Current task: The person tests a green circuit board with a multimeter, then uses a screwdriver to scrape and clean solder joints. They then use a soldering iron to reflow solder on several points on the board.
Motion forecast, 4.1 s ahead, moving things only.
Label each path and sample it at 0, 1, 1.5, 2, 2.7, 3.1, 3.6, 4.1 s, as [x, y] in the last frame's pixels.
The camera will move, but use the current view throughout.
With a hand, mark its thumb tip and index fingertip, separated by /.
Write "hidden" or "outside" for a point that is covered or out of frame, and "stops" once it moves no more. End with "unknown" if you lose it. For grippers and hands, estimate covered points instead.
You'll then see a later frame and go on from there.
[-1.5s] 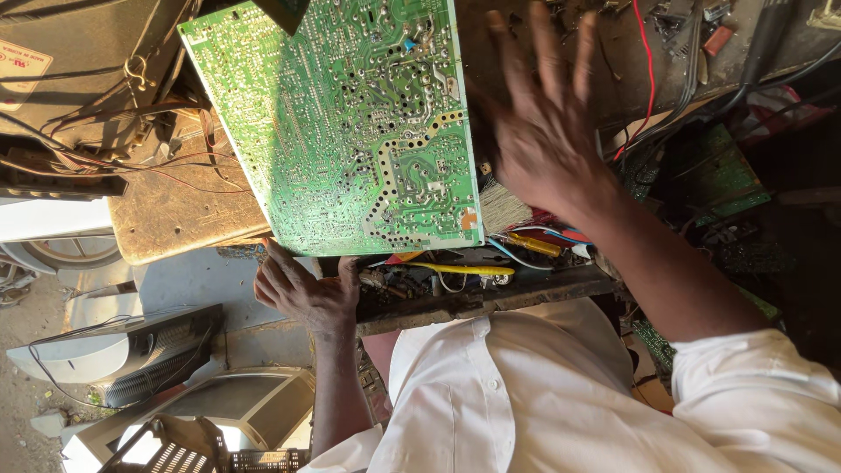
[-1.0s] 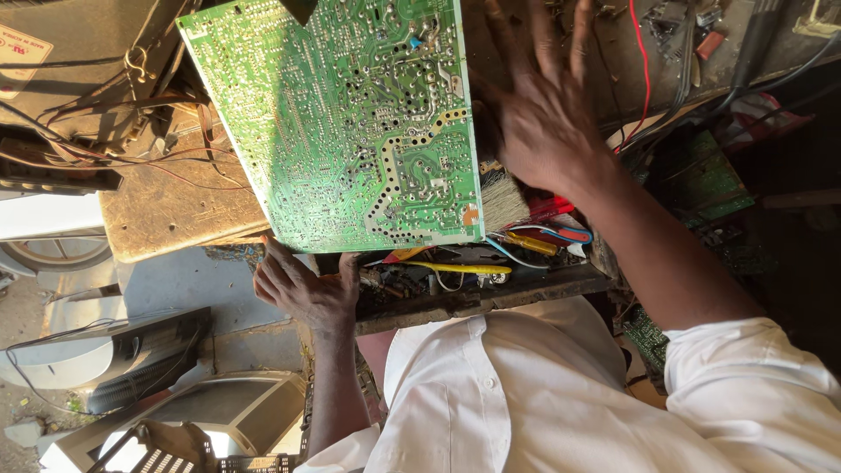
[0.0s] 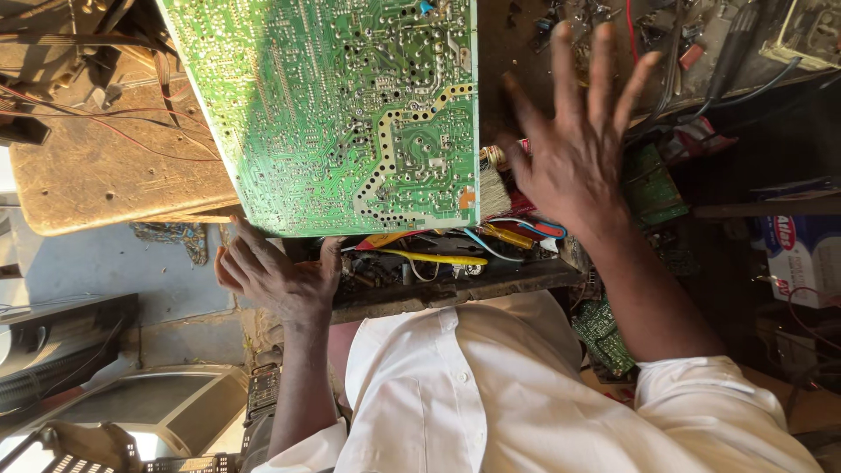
soldering iron: [738, 32] [738, 32] [769, 34] [755, 112] [654, 90] [641, 65] [724, 8] [741, 72]
left hand: [340, 232]/[230, 215] [357, 237]/[244, 229] [325, 231]/[234, 225] [330, 239]/[250, 216] [332, 246]/[260, 208] [331, 244]/[260, 207] [330, 243]/[256, 208] [333, 244]/[263, 209]
right hand: [503, 140]/[510, 81] [717, 103]/[769, 81] [764, 76]/[783, 65] [807, 136]/[831, 113] [714, 103]/[712, 88] [700, 71]/[690, 56] [804, 23]/[802, 2] [801, 68]/[808, 66]

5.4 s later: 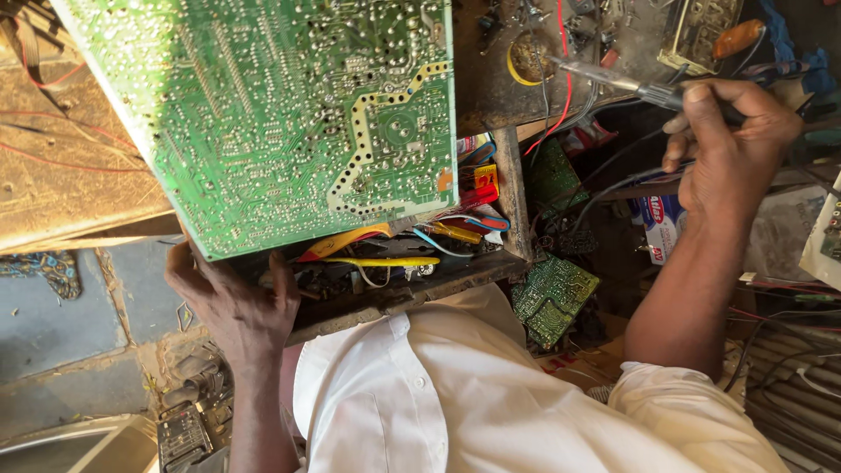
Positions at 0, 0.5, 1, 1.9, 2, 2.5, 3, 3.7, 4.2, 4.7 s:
soldering iron: [653, 92] [643, 90] [670, 85] [640, 95] [639, 95] [660, 92] [668, 114] [658, 94] [605, 83] [630, 60]
left hand: [276, 254]/[191, 224] [277, 254]/[196, 223] [277, 255]/[193, 223] [276, 253]/[209, 228] [275, 252]/[209, 226] [276, 252]/[204, 222] [276, 252]/[199, 221] [273, 256]/[190, 222] [275, 254]/[208, 222] [273, 249]/[214, 219]
right hand: [694, 93]/[684, 102] [685, 94]/[676, 96] [720, 89]/[704, 103] [677, 94]/[672, 99] [675, 95]/[670, 99] [707, 95]/[693, 106] [721, 120]/[691, 122] [713, 107]/[707, 102] [640, 84]/[648, 70] [664, 67]/[671, 57]

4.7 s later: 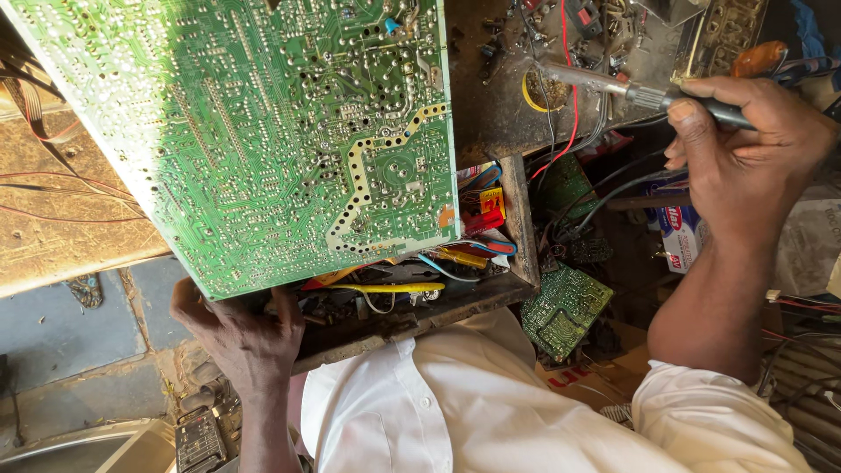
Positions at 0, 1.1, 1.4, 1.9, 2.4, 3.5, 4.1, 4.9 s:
soldering iron: [641, 95] [611, 68] [610, 67] [613, 56] [615, 59] [639, 53] [626, 115] [650, 132]
left hand: [276, 283]/[216, 258] [275, 283]/[204, 256] [274, 282]/[203, 256] [276, 283]/[199, 258] [273, 281]/[198, 257] [273, 284]/[194, 258] [275, 289]/[190, 262] [275, 287]/[187, 260]
right hand: [678, 104]/[686, 92] [646, 83]/[653, 67] [649, 82]/[656, 69] [654, 68]/[659, 56] [655, 72]/[661, 57] [685, 66]/[695, 49] [679, 106]/[672, 110] [710, 129]/[686, 132]

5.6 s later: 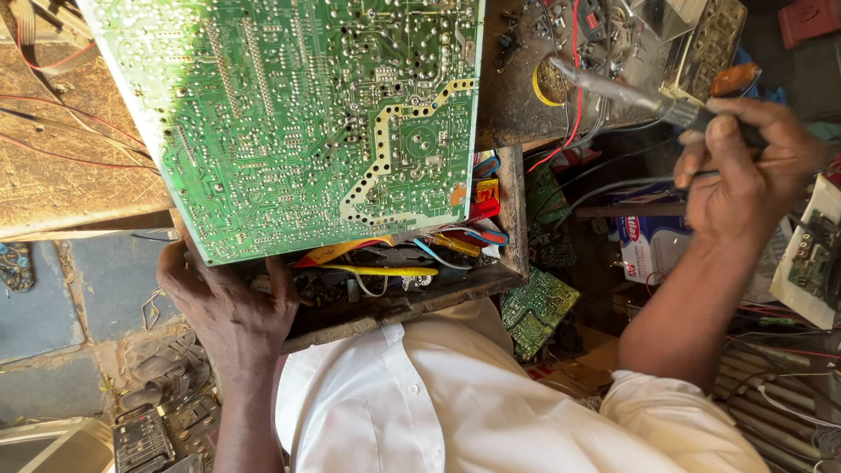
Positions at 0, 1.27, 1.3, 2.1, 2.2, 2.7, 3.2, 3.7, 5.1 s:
soldering iron: [670, 108] [624, 70] [624, 71] [625, 40] [629, 36] [623, 46] [622, 48] stops
right hand: [717, 123]/[713, 118] [666, 88]/[669, 78] [665, 87]/[668, 77] [668, 56]/[664, 36] [674, 55]/[668, 33] [667, 53]/[664, 39] [664, 56]/[662, 41] [661, 71]/[659, 54] [658, 65]/[656, 47]

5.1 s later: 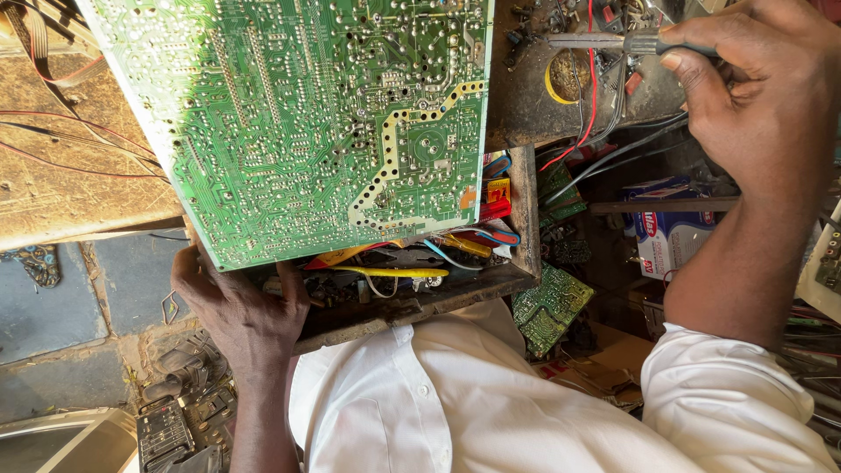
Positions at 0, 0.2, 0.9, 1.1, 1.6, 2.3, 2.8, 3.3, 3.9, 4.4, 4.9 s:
soldering iron: [633, 43] [634, 45] [664, 31] [685, 42] [676, 139] [646, 195] [652, 235] [397, 364] [321, 353] [336, 352] [334, 365]
screwdriver with amber-yellow handle: [464, 244] [464, 244] [464, 244] [464, 244] [464, 244] [464, 244] [464, 244] [464, 244] [464, 247] [530, 249] [488, 255]
left hand: [281, 261]/[208, 228] [280, 258]/[206, 226] [281, 260]/[207, 226] [282, 262]/[201, 227] [284, 262]/[200, 229] [276, 263]/[197, 237] [260, 284]/[216, 269] [438, 406]/[428, 346] [341, 391]/[327, 347] [340, 381]/[328, 357] [342, 388]/[329, 364]
right hand: [679, 61]/[676, 43] [680, 67]/[675, 43] [714, 59]/[714, 42] [740, 57]/[745, 50] [727, 142]/[697, 139] [702, 203]/[680, 196] [701, 280]/[691, 251] [443, 386]/[448, 379] [471, 263]/[479, 249] [525, 258]/[534, 255] [486, 266]/[478, 260]

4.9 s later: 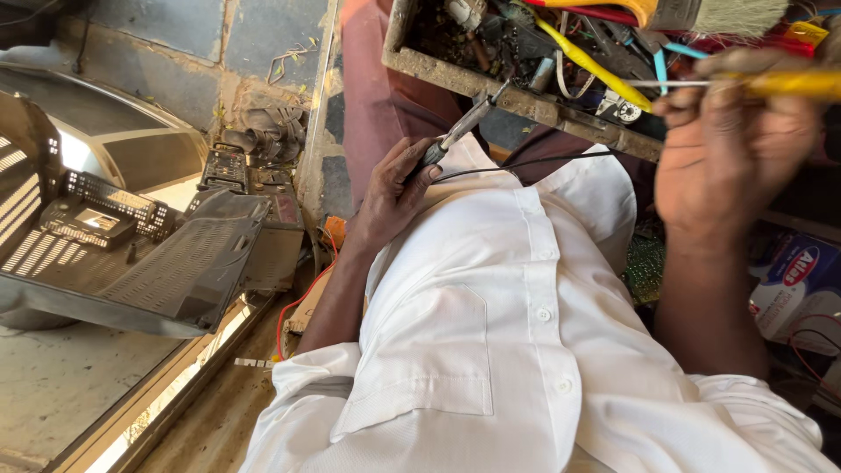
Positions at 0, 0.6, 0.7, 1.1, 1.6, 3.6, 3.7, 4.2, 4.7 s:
soldering iron: [444, 142] [385, 160] [379, 162] [383, 156] [340, 160] [315, 167] [339, 176] [423, 159] [488, 173]
screwdriver with amber-yellow handle: [762, 83] [753, 298] [768, 315] outside hidden hidden hidden hidden hidden
left hand: [439, 170]/[438, 140] [372, 184]/[376, 153] [370, 182]/[374, 150] [384, 188]/[390, 174] [355, 192]/[356, 164] [331, 196]/[337, 160] [349, 203]/[354, 168] [423, 192]/[421, 170] [482, 205]/[489, 166]
right hand: [764, 85]/[750, 77] [717, 182]/[760, 166] [765, 239]/[819, 229] outside [746, 206]/[738, 229] unknown

